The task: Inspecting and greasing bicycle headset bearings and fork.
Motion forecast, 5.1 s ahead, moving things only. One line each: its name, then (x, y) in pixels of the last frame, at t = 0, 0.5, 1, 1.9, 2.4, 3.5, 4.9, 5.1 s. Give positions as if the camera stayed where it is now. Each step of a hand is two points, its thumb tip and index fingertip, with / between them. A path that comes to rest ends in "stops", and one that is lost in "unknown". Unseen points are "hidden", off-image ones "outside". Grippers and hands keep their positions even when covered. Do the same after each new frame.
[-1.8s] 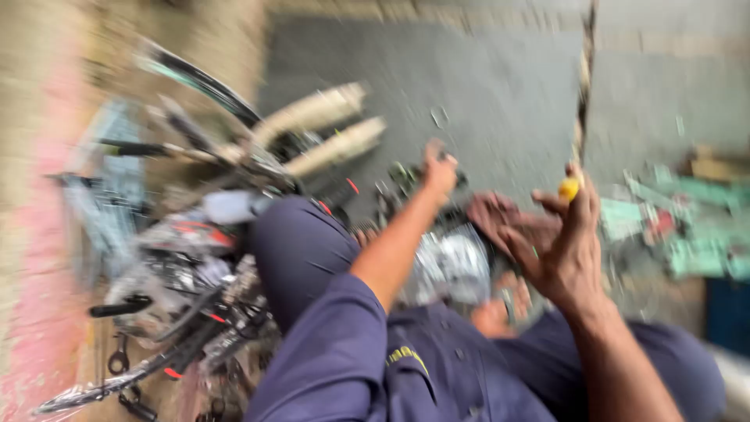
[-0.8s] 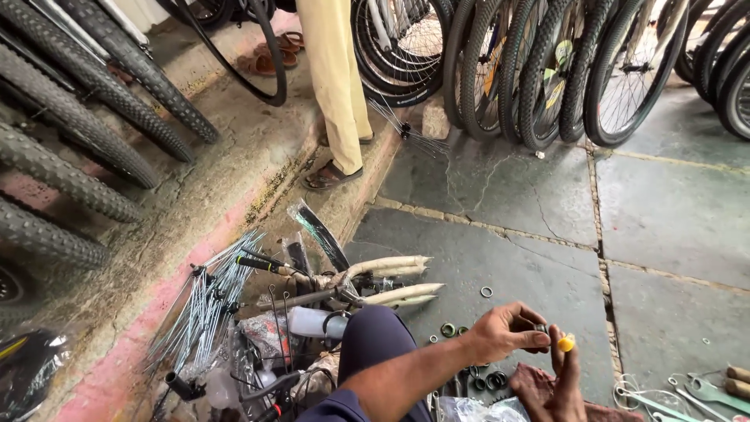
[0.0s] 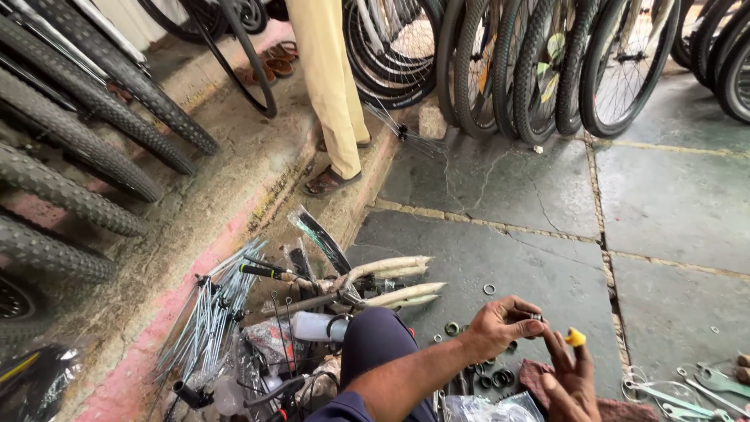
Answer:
black headset bearing cup: (537, 319) (542, 325) (535, 318) (542, 358) stops
left hand: (537, 325)/(539, 315) (535, 325)/(538, 316) (531, 319)/(534, 312) (537, 346)/(552, 353) (537, 347)/(551, 356) (541, 372)/(552, 350) (541, 376)/(539, 348) (540, 375)/(539, 346)
right hand: (547, 377)/(573, 332) (534, 373)/(583, 340) (532, 380)/(575, 337) (574, 393)/(568, 359) (560, 400)/(573, 368) (553, 410)/(592, 362) (523, 412)/(571, 367) (536, 410)/(559, 370)

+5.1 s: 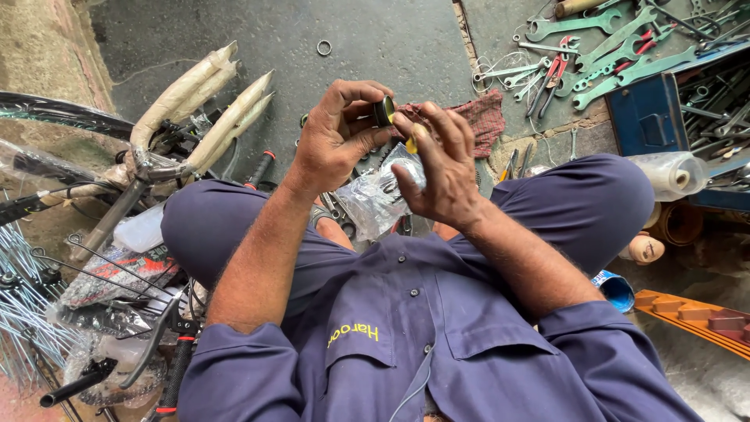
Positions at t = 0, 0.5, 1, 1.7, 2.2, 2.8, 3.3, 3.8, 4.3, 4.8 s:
black headset bearing cup: (384, 111) (396, 119) (389, 114) (393, 117) (384, 111) (394, 115) (379, 108) (378, 128) (375, 129) (387, 119)
left hand: (388, 135)/(376, 100) (386, 136)/(387, 115) (391, 136)/(379, 105) (390, 136)/(383, 111) (383, 134)/(378, 101) (386, 135)/(392, 103) (374, 128)/(375, 87) (364, 100)/(389, 123) (367, 98)/(378, 125) (372, 112)/(388, 110)
right hand: (395, 167)/(407, 120) (397, 166)/(431, 104) (388, 184)/(429, 106) (392, 176)/(402, 117) (405, 175)/(434, 116) (392, 198)/(425, 108) (430, 196)/(451, 95) (377, 203)/(402, 117) (383, 194)/(424, 116) (380, 200)/(412, 113)

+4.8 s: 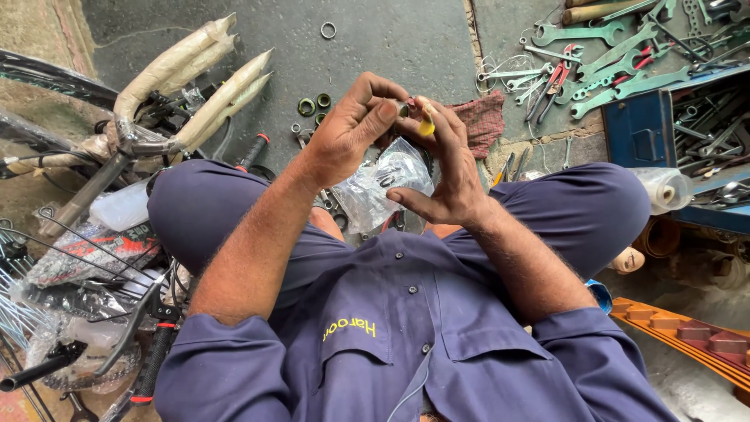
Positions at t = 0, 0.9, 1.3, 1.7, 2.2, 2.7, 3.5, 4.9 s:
black headset bearing cup: (402, 113) (395, 107) (391, 118) (381, 118) (385, 123) (371, 91) (361, 65) (361, 65)
left hand: (387, 104)/(401, 104) (392, 122)/(400, 86) (376, 93)/(398, 112) (372, 86)/(389, 115) (378, 90)/(394, 120) unknown
right hand: (386, 195)/(429, 108) (475, 181)/(475, 81) (389, 208)/(431, 111) (393, 178)/(422, 129) (398, 199)/(441, 115) (484, 127)/(585, 53) (506, 157)/(618, 73) (472, 143)/(534, 60)

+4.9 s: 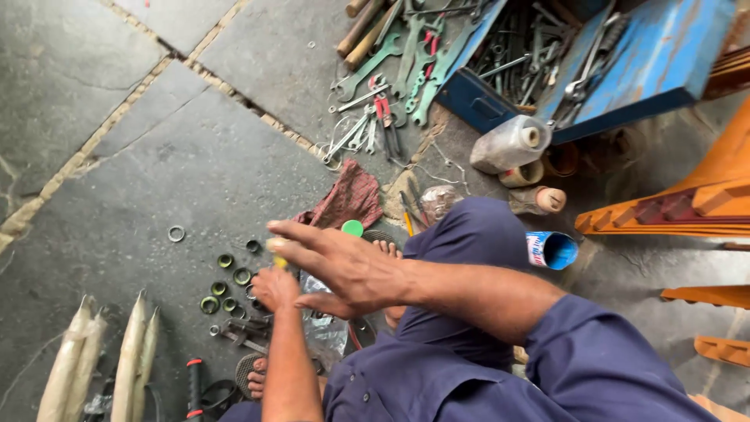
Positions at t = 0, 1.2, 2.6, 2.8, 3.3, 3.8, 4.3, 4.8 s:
dark headset bearing ring: hidden (210, 310) (234, 317) (235, 319) (238, 320) (237, 325) (238, 320) (241, 321)
left hand: (284, 269)/(278, 273) (211, 317)/(227, 299) (231, 334)/(223, 290) (232, 333)/(227, 284) (245, 339)/(238, 287) (237, 342)/(239, 291) (253, 340)/(234, 288) (248, 340)/(244, 289)
right hand: (303, 305)/(276, 242) (284, 324)/(244, 265) (309, 378)/(259, 284) (308, 370)/(267, 280) (301, 380)/(262, 295) (302, 378)/(265, 283) (287, 385)/(255, 312) (291, 380)/(262, 287)

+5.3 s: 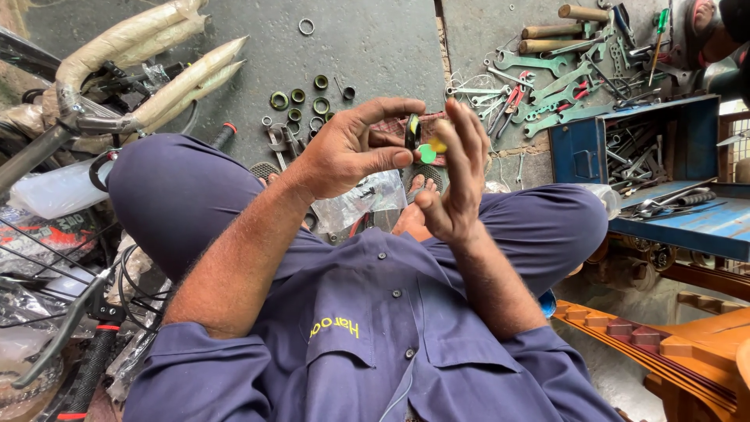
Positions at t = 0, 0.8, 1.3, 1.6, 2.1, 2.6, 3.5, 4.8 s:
left hand: (405, 153)/(422, 107) (406, 153)/(419, 121) (408, 161)/(423, 116) (404, 155)/(423, 124) (404, 158)/(421, 126) stops
right hand: (416, 195)/(447, 123) (428, 217)/(452, 126) (424, 209)/(465, 124) (402, 213)/(452, 131) (404, 218)/(453, 133) (402, 222)/(450, 133) (404, 191)/(424, 130) (389, 226)/(432, 148)

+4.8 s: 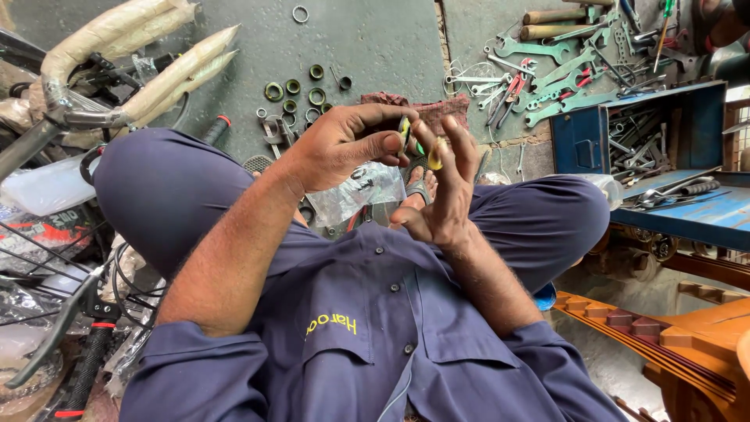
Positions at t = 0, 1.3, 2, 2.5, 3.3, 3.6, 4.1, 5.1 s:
dark headset bearing ring: (403, 131) (339, 114) (341, 101) hidden hidden hidden hidden hidden
dark headset bearing ring: hidden hidden hidden (355, 77) (426, 101) (421, 101) (430, 101) (430, 104)
left hand: (392, 140)/(415, 117) (338, 86)/(335, 101) (337, 129)/(339, 123) (349, 59)/(355, 73) (417, 113)/(429, 75) (416, 115)/(424, 79) (419, 117)/(430, 76) (417, 121)/(433, 78)
right hand: (387, 218)/(430, 137) (510, 161)/(567, 86) (485, 160)/(533, 72) (562, 109)/(504, 48) (406, 214)/(479, 107) (388, 202)/(456, 121) (514, 178)/(494, 96) (498, 183)/(452, 115)

